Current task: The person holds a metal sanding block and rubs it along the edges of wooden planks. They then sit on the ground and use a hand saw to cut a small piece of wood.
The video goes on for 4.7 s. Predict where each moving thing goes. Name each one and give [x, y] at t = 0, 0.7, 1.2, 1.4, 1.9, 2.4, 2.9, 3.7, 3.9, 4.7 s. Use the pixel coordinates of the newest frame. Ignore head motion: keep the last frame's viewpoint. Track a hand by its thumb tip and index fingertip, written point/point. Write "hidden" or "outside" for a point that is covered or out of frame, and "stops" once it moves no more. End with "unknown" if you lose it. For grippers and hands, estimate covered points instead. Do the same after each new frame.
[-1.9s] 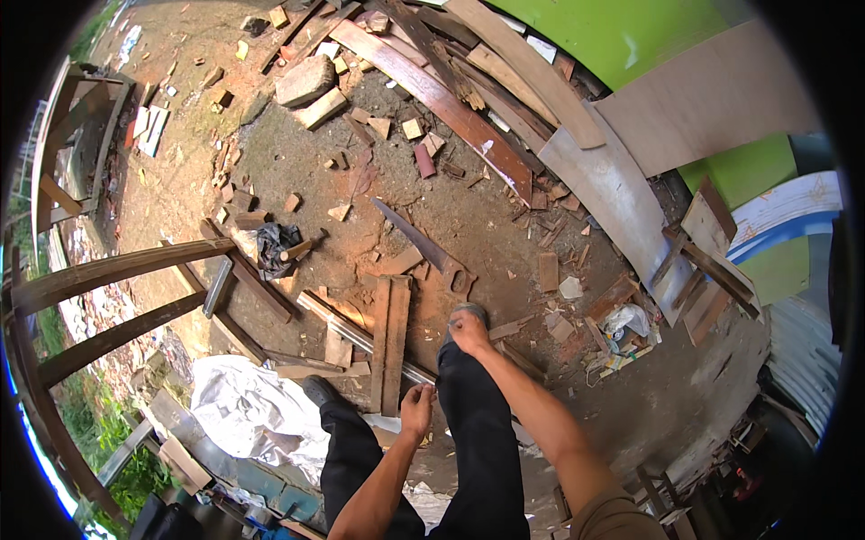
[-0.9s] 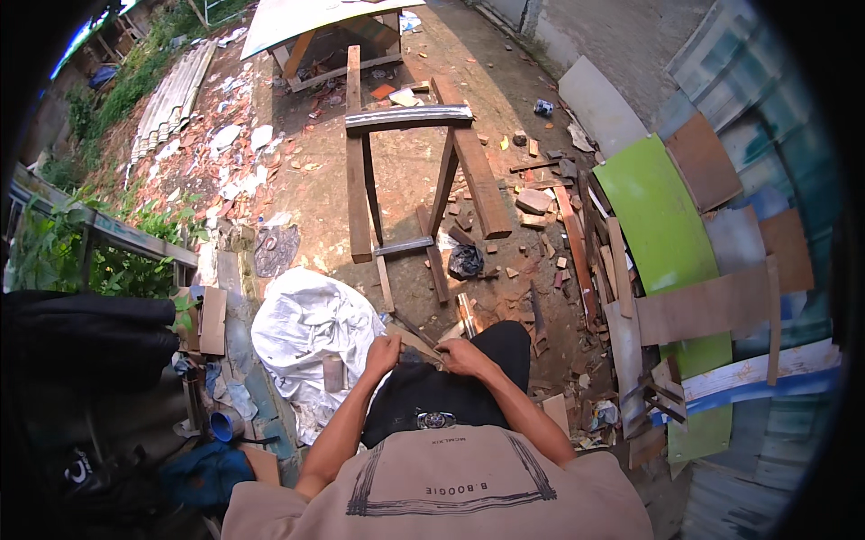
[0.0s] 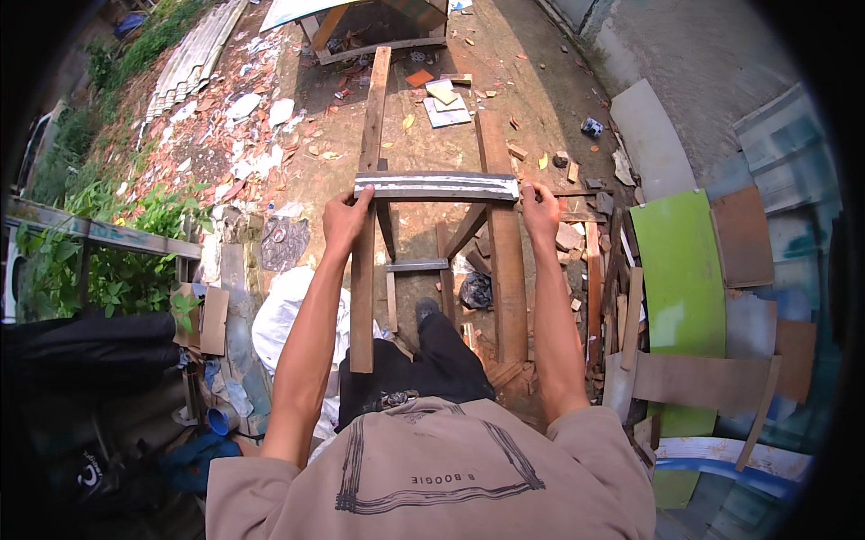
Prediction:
left hand: [372, 189]/[358, 196] [368, 189]/[360, 197] [369, 191]/[362, 197] [367, 190]/[362, 196] [364, 189]/[356, 189] [365, 187]/[353, 183] [378, 156]/[350, 154] [384, 156]/[353, 161] [385, 154]/[352, 164] [366, 152]/[337, 148]
right hand: [525, 185]/[528, 185] [511, 195]/[522, 192] [512, 196]/[522, 194] [513, 195]/[522, 193] [516, 196]/[523, 194] [515, 196]/[524, 196] [512, 196]/[522, 196] [518, 197]/[522, 193] [530, 202]/[524, 194] [475, 220]/[518, 193]

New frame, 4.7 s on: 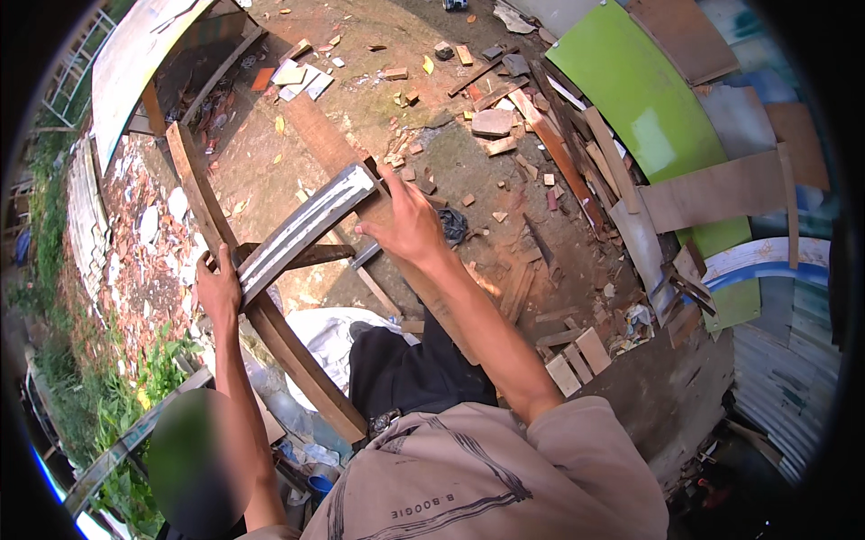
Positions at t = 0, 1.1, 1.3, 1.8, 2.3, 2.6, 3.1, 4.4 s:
left hand: [224, 244]/[207, 254] [255, 252]/[237, 244] [256, 251]/[237, 244] [256, 249]/[249, 229] [273, 250]/[271, 240] [278, 238]/[268, 255] [272, 236]/[273, 243] [268, 233]/[265, 234]
right hand: [359, 230]/[384, 165] [384, 242]/[388, 178] [383, 242]/[389, 179] [381, 242]/[386, 177] [379, 241]/[373, 184] [372, 228]/[375, 178] [335, 252]/[329, 241] [275, 274]/[271, 266]

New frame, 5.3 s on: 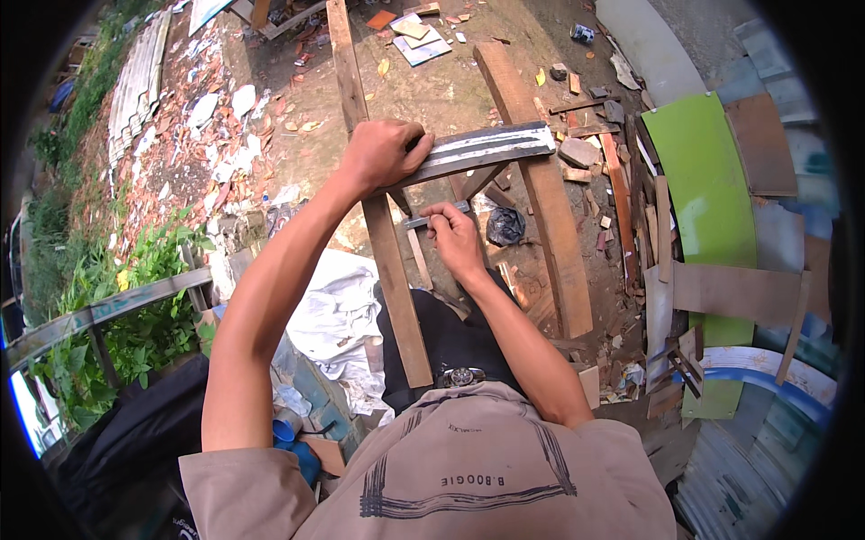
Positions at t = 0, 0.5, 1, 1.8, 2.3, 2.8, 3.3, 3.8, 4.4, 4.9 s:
left hand: [428, 140]/[414, 142] [420, 126]/[414, 127] [360, 114]/[374, 127] [359, 121]/[377, 129] [360, 119]/[381, 131] [354, 146]/[348, 126] [377, 165]/[349, 122] stops
right hand: [434, 216]/[425, 214] [486, 168]/[505, 113] [487, 173]/[505, 118] [490, 174]/[510, 122] stops

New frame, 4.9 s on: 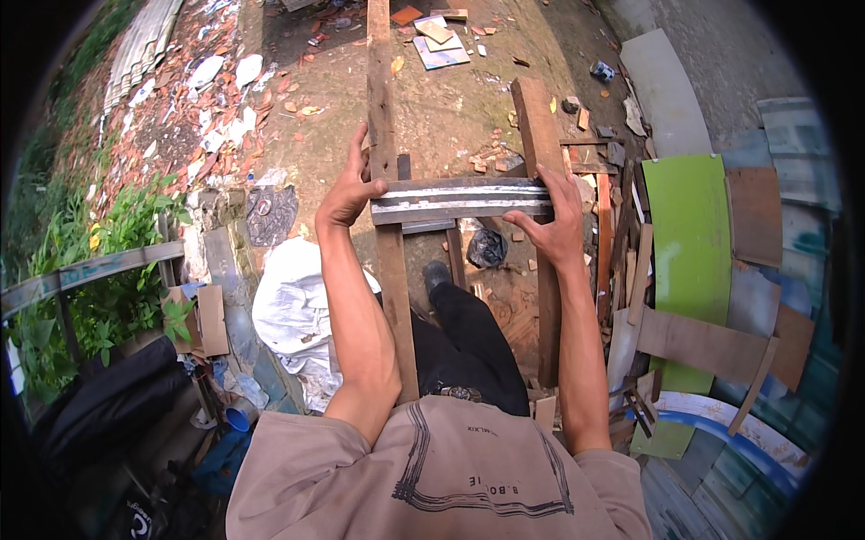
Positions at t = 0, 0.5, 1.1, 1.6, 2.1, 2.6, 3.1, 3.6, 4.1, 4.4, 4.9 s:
right hand: [506, 217]/[541, 168] [506, 217]/[541, 167] [438, 255]/[434, 247] [407, 210]/[411, 198] [408, 209]/[410, 193] [411, 203]/[411, 189] [411, 206]/[411, 192] [406, 232]/[402, 223] [412, 224]/[409, 215] [414, 221]/[417, 206] [409, 214]/[412, 195]

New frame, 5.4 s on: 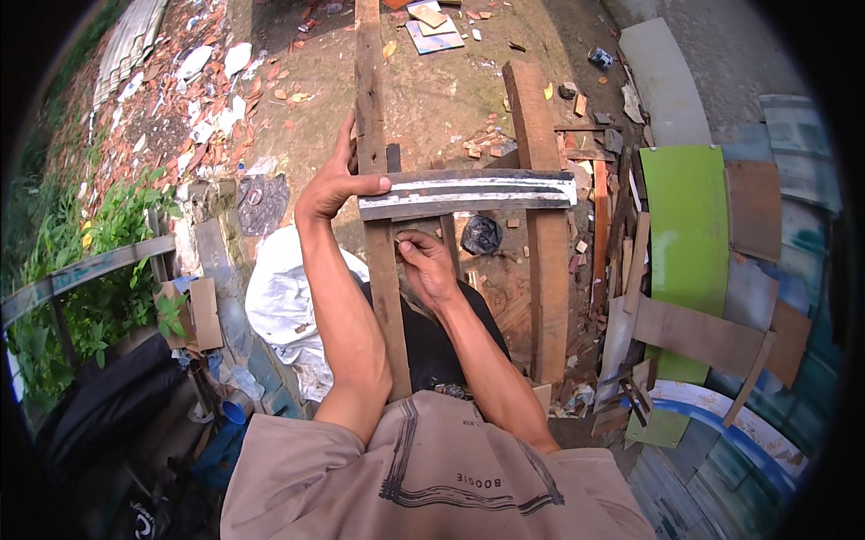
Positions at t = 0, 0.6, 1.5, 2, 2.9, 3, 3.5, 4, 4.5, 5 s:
left hand: [386, 186]/[356, 116] [387, 188]/[357, 113] [378, 182]/[352, 115] [370, 180]/[337, 102] [506, 128]/[480, 135] [522, 151]/[486, 144] [511, 213]/[494, 164] stops
right hand: [404, 243]/[399, 232] [401, 192]/[400, 182] [489, 199]/[485, 177] [483, 190]/[479, 176] [503, 181]/[507, 172] [530, 189]/[528, 183] [530, 233]/[557, 228] [507, 213]/[557, 193] [512, 210]/[550, 191] [517, 209]/[551, 186]

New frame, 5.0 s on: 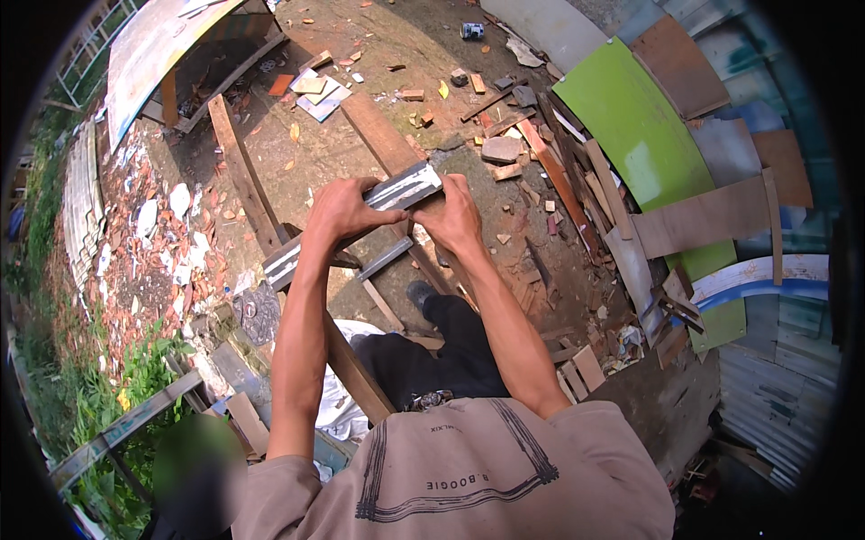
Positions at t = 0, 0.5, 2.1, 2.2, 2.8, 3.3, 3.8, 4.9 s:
right hand: [416, 214]/[438, 177] [423, 209]/[442, 173] [428, 215]/[445, 179] [430, 214]/[446, 180] [468, 196]/[463, 184] [392, 312]/[387, 306] [396, 232]/[391, 224] [399, 202]/[383, 191]

